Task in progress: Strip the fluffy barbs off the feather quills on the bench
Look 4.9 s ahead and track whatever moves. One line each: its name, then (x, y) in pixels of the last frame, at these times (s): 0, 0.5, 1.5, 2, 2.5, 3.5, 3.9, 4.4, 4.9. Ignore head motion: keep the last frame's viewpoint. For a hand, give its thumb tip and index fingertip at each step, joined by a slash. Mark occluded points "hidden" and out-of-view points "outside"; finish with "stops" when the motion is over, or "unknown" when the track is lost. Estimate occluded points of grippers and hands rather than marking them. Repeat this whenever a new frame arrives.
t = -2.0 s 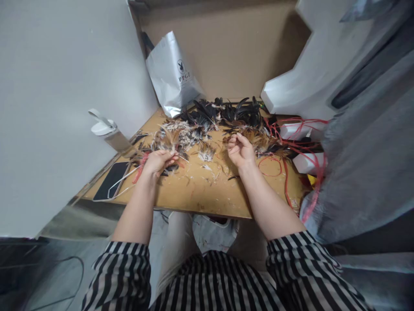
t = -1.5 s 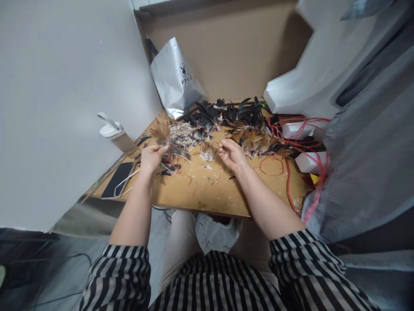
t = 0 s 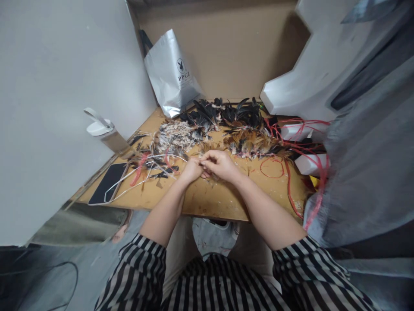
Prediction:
bunch of brown feathers: (206, 154) (220, 168) (204, 151) (223, 167) (203, 145) (204, 145) (205, 147) (206, 150) (210, 148)
left hand: (211, 167)/(210, 171) (222, 178)/(218, 183) (204, 163)/(202, 167) (219, 170)/(219, 175) (205, 158)/(205, 161) (207, 158)/(208, 161) (210, 160)/(209, 165) (212, 164)/(210, 167) (209, 160)/(209, 160)
right hand: (202, 162)/(202, 163) (212, 158)/(212, 159) (202, 164)/(201, 166) (214, 159)/(215, 160) (205, 158)/(204, 160) (205, 158)/(205, 158) (204, 158)/(204, 159) (209, 154)/(210, 155) (209, 153)/(210, 154)

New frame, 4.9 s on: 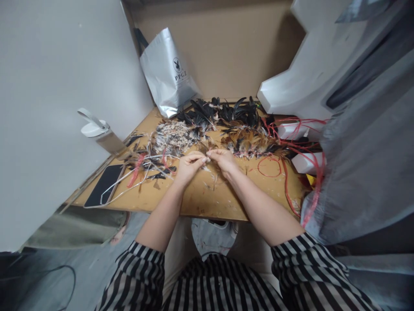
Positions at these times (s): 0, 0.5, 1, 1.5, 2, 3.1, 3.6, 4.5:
right hand: (207, 154)/(208, 154) (205, 156)/(207, 158) (202, 158)/(203, 160) (207, 157)/(206, 155) (207, 156)/(207, 157) (206, 161)/(206, 164) (207, 157)/(203, 151) (206, 159)/(201, 156)

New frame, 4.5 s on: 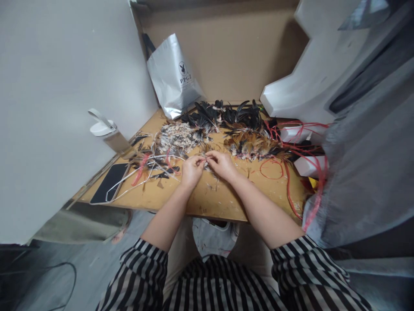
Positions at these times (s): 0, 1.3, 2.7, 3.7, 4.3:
right hand: (209, 160)/(204, 156) (223, 150)/(222, 149) (215, 160)/(216, 162) (209, 159)/(211, 161) (211, 154)/(216, 160)

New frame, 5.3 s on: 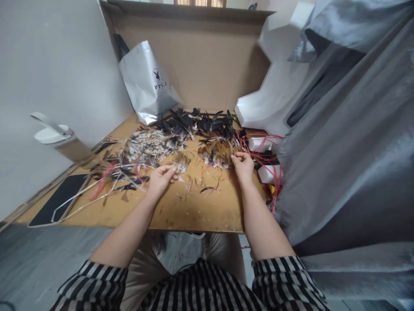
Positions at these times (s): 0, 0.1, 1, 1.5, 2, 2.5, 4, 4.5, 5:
bunch of brown feathers: (224, 152) (226, 152) (214, 154) hidden hidden hidden hidden hidden hidden
left hand: (177, 169)/(178, 170) (176, 168)/(177, 169) (178, 170)/(178, 172) (172, 165)/(174, 168) (169, 148)/(172, 151) (167, 153)/(171, 158) (180, 164)/(180, 166) (183, 166)/(182, 167) (180, 164)/(182, 162)
right hand: (233, 156)/(235, 155) (237, 153)/(239, 151) (212, 148)/(216, 154) (227, 139)/(226, 142) (200, 153)/(201, 154) (180, 165)/(181, 167) (180, 161)/(180, 164) (179, 162)/(182, 166) (180, 156)/(184, 159)

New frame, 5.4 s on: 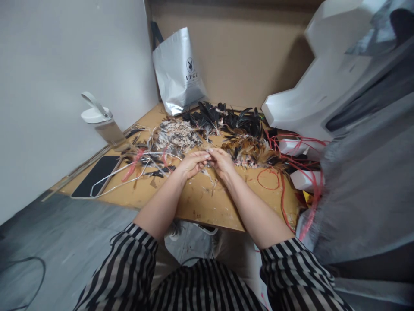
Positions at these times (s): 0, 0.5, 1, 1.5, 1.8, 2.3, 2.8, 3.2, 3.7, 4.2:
small tuft of tan and white feathers: (208, 149) (207, 150) (197, 141) (196, 142) (197, 145) (205, 147) (205, 147) (207, 148) (195, 138) (195, 140)
left hand: (209, 158)/(209, 155) (209, 158)/(208, 159) (200, 150)/(199, 149) (199, 149)/(197, 148) (201, 150)/(198, 149) (206, 156)/(206, 155) (207, 156)/(207, 155) (208, 157)/(208, 156) (197, 147)/(196, 147) (197, 148)/(196, 147)
right hand: (210, 149)/(210, 151) (208, 151)/(208, 154) (207, 152)/(206, 154) (207, 160)/(206, 161) (210, 154)/(211, 157) (208, 151)/(209, 153) (209, 152)/(211, 154) (209, 151)/(211, 154) (205, 160)/(205, 162) (206, 157)/(206, 160)

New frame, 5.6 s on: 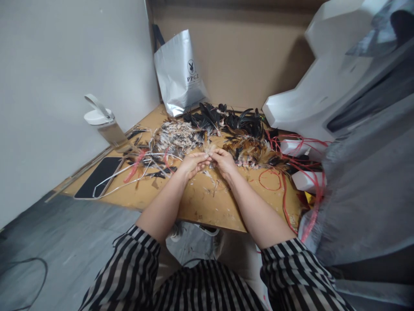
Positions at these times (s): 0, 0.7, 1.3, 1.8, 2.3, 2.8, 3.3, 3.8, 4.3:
right hand: (210, 153)/(211, 154) (213, 151)/(213, 152) (213, 163)/(213, 165) (213, 154)/(215, 154) (215, 157)/(216, 155) (213, 153)/(216, 155) (211, 153)/(214, 156) (214, 160)/(218, 165) (218, 155)/(218, 158)

